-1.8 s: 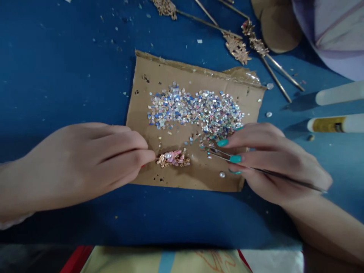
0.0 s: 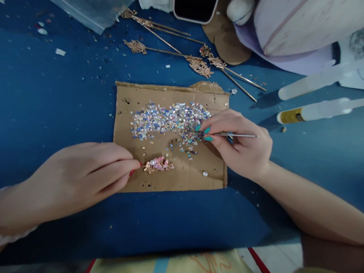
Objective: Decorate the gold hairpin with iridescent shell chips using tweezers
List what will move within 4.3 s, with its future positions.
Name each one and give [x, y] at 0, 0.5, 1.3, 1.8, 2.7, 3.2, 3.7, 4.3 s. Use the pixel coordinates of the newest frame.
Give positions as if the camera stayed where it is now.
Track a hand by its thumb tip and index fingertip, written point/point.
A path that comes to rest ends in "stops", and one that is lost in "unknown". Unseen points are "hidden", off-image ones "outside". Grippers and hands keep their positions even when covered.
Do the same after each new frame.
metal tweezers: [225, 134] [226, 135] [239, 131] [235, 130] [240, 128] [239, 125] [238, 122] [239, 120]
right hand: [205, 133]/[202, 139] [208, 133]/[202, 140] [212, 133]/[214, 134] [212, 129]/[211, 133] [215, 130]/[215, 130] [217, 123]/[216, 126] [217, 119]/[215, 125] [218, 117]/[215, 123]

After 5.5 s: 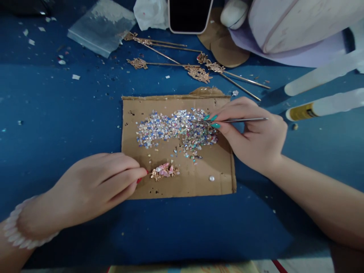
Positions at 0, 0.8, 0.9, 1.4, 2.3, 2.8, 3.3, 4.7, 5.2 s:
metal tweezers: [234, 121] [234, 152] [233, 163] [223, 179] [224, 174] [224, 175] [224, 184] [227, 187] [223, 187]
left hand: [133, 173]/[143, 173] [132, 174]/[143, 174] [133, 175]/[144, 174] [136, 176]/[144, 173] [136, 181]/[144, 174] [136, 177]/[145, 173] [138, 179]/[149, 174] [138, 181]/[147, 177] [136, 184]/[146, 177]
right hand: [215, 117]/[210, 125] [210, 145]/[208, 154] [209, 155]/[204, 167] [203, 173]/[202, 179] [202, 170]/[201, 176] [203, 170]/[202, 180] [198, 180]/[199, 188] [202, 181]/[198, 187] [199, 183]/[200, 187]

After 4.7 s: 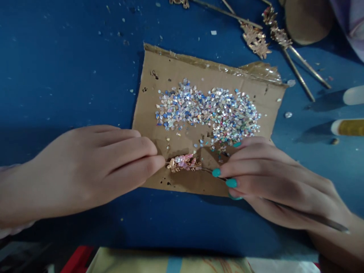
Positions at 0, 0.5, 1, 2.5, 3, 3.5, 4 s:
gold hairpin with pink shell chips: [180, 162] [180, 162] [180, 162] hidden [177, 162] [171, 160] [172, 162]
metal tweezers: [272, 202] [269, 201] hidden [266, 197] [311, 168] [295, 141] [299, 125]

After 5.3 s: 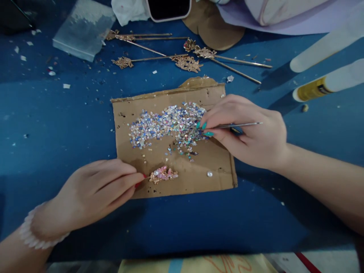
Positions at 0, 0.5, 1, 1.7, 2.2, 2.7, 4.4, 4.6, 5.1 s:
metal tweezers: [230, 126] [246, 117] [258, 125] [256, 130] [254, 131] [252, 128] [248, 125] [246, 124] [246, 120]
right hand: [207, 124]/[202, 136] [215, 121]/[213, 125] [231, 127]/[227, 129] [232, 137]/[226, 135] [232, 137]/[228, 141] [225, 134]/[223, 137] [225, 129]/[218, 132] [224, 126]/[215, 130] [223, 126]/[216, 130]

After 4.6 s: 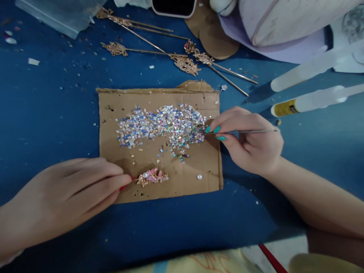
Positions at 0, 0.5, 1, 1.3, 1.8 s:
metal tweezers: [239, 132] [239, 129] [240, 126] [240, 124] [239, 127]
right hand: [218, 132]/[210, 135] [217, 131]/[211, 135] [215, 130]/[212, 128] [216, 127]/[212, 128] [217, 130]/[212, 131]

